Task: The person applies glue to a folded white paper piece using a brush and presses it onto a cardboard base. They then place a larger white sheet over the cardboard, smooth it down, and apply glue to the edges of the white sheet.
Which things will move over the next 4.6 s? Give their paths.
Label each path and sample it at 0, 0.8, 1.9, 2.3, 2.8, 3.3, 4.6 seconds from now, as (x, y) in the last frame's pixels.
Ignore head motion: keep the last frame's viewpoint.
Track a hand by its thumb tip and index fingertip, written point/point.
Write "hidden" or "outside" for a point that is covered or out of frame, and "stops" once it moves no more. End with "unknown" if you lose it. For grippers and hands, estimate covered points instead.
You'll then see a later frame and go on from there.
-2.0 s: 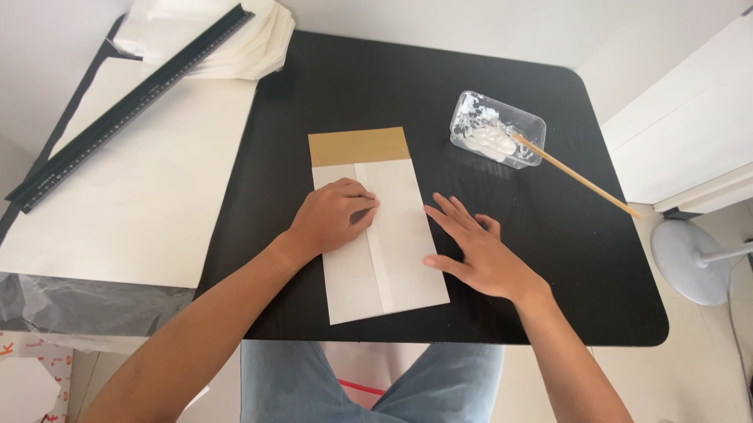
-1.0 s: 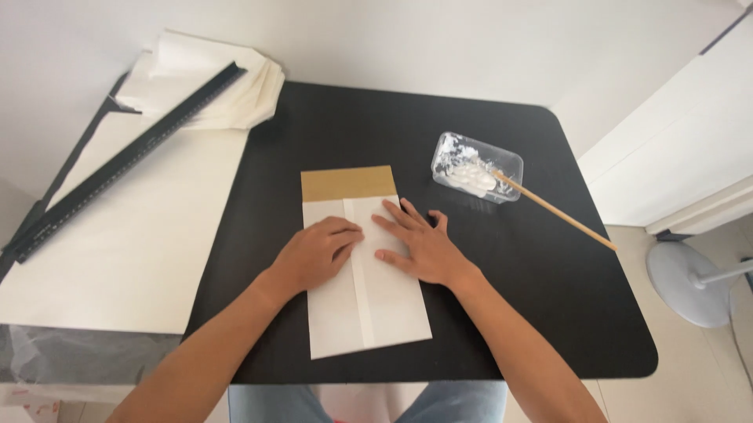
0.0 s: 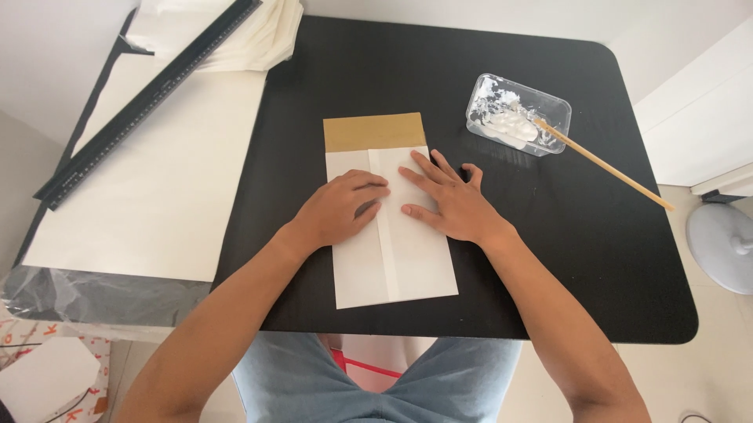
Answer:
folded white paper sheet: (386, 223) (387, 224) (370, 241) (402, 244) (393, 242) stops
flat brown cardboard piece: (374, 132) (375, 131) (353, 149) (370, 187) (360, 186) stops
long wooden glue brush: (597, 160) (597, 160) (597, 160) (597, 160) (597, 160) (609, 126) (621, 116)
left hand: (380, 204)/(386, 194) (381, 204)/(387, 194) (368, 203)/(371, 212) (421, 199)/(432, 203) (407, 200)/(420, 199) (403, 197)/(414, 207) (411, 198)/(424, 203)
right hand: (403, 208)/(401, 174) (408, 209)/(405, 173) (411, 199)/(408, 157) (510, 184)/(526, 208) (541, 180)/(581, 169) (610, 125)/(589, 127) (621, 108)/(607, 115)

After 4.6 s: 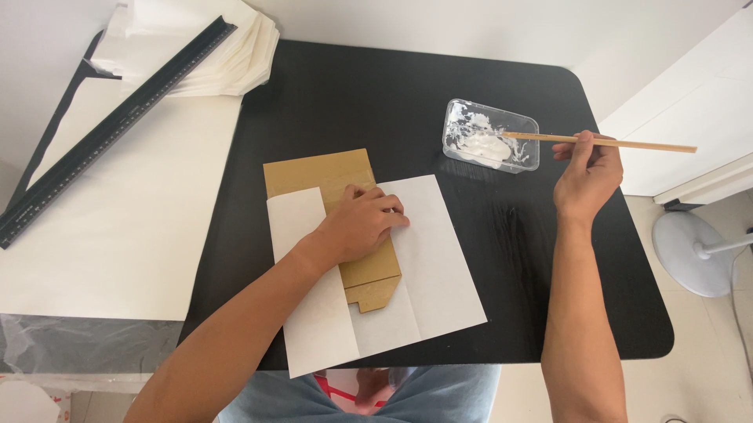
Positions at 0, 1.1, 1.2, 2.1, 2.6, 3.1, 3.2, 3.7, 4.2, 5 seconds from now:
long wooden glue brush: (591, 141) (614, 139) (615, 139) (554, 146) (542, 149) (558, 147) (558, 148) (558, 149) (568, 149) (579, 150)
left hand: (392, 222)/(406, 226) (395, 222)/(405, 222) (392, 221)/(402, 220) (411, 215)/(421, 208) (412, 216)/(422, 207) (412, 214)/(424, 206) stops
right hand: (589, 131)/(577, 137) (629, 136)/(613, 140) (620, 133)/(613, 140) (540, 144)/(531, 147) (526, 146)/(520, 148) (546, 143)/(536, 147) (547, 142)/(536, 148) (545, 146)/(534, 153) (558, 144)/(545, 149) (567, 146)/(558, 156)

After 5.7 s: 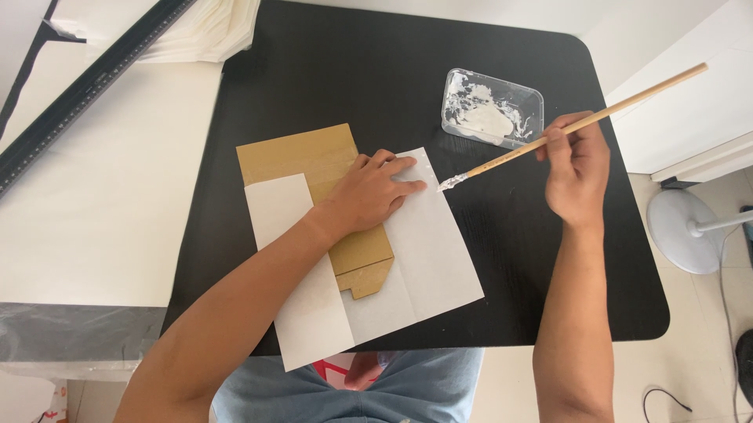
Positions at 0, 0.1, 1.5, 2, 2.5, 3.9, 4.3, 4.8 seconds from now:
long wooden glue brush: (573, 127) (583, 126) (567, 132) (585, 136) (568, 140) (591, 144) (566, 146) (571, 150)
left hand: (405, 190)/(423, 188) (405, 192)/(423, 188) (405, 193)/(421, 187) (418, 214)/(422, 189) (419, 216)/(423, 188) (422, 223)/(422, 188) stops
right hand: (556, 126)/(549, 134) (567, 125)/(560, 131) (548, 135)/(535, 143) (568, 144)/(553, 147) (551, 150)/(536, 158) (574, 150)/(560, 158) (547, 156)/(537, 162) (560, 155)/(550, 166)

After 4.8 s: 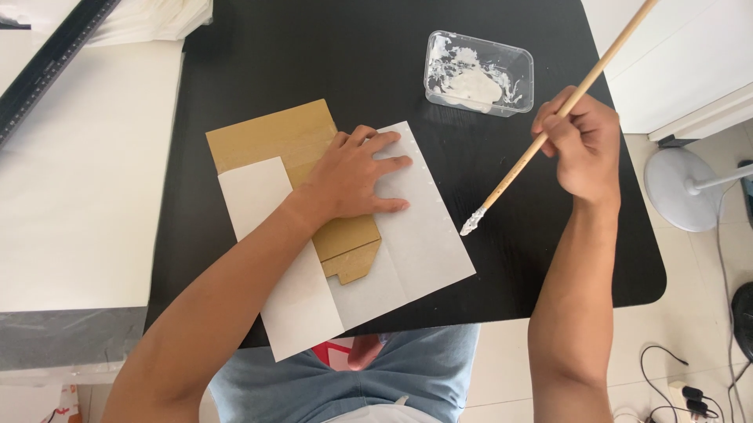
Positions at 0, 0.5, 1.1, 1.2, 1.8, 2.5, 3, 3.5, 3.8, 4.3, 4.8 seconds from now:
long wooden glue brush: (561, 113) (533, 112) (553, 115) (542, 120) (548, 126) (515, 136) (577, 134) (635, 74) (626, 80) (604, 83) (610, 81)
right hand: (550, 119)/(539, 132) (516, 117)/(515, 132) (539, 117)/(536, 138) (530, 123)/(528, 141) (528, 120)/(526, 140) (492, 149)/(495, 161) (570, 115)/(566, 140) (649, 65)/(630, 72) (623, 67)/(612, 77) (601, 72)/(595, 81) (601, 78)/(591, 74)

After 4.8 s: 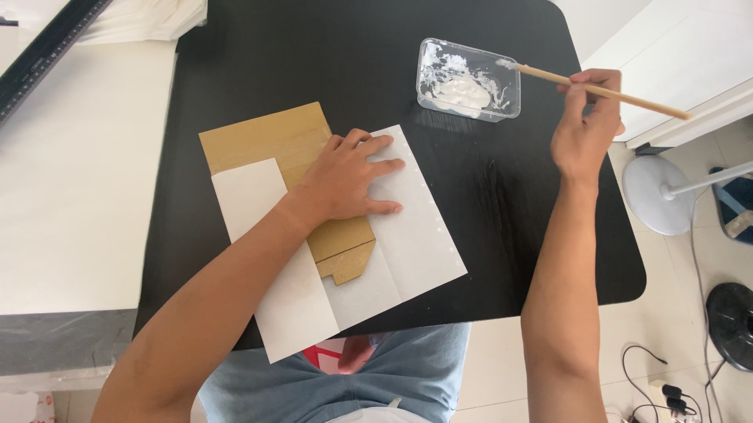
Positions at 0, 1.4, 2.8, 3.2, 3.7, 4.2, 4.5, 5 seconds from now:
long wooden glue brush: (593, 89) (532, 106) (523, 111) (517, 112) (531, 109) (520, 112) (528, 110) (526, 109)
right hand: (584, 86)/(575, 82) (494, 105)/(489, 107) (484, 109)/(479, 112) (476, 112)/(472, 116) (489, 110)/(484, 113) (477, 113)/(474, 117) (486, 113)/(480, 116) (484, 114)/(480, 120)

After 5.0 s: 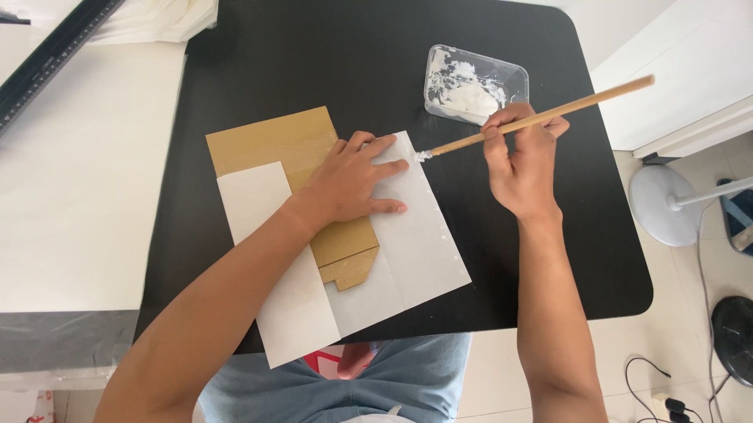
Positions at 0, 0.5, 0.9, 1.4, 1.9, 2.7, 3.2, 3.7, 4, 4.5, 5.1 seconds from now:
long wooden glue brush: (535, 119) (532, 118) (541, 118) (542, 122) (542, 117) (555, 110) (546, 111) (560, 110) (553, 108) (565, 109) (582, 114)
right hand: (492, 123)/(488, 128) (488, 120)/(483, 126) (497, 122)/(491, 128) (498, 124)/(491, 128) (498, 124)/(491, 131) (511, 108)/(502, 118) (504, 114)/(496, 126) (520, 113)/(507, 125) (515, 116)/(503, 127) (525, 115)/(509, 126) (544, 116)/(523, 129)

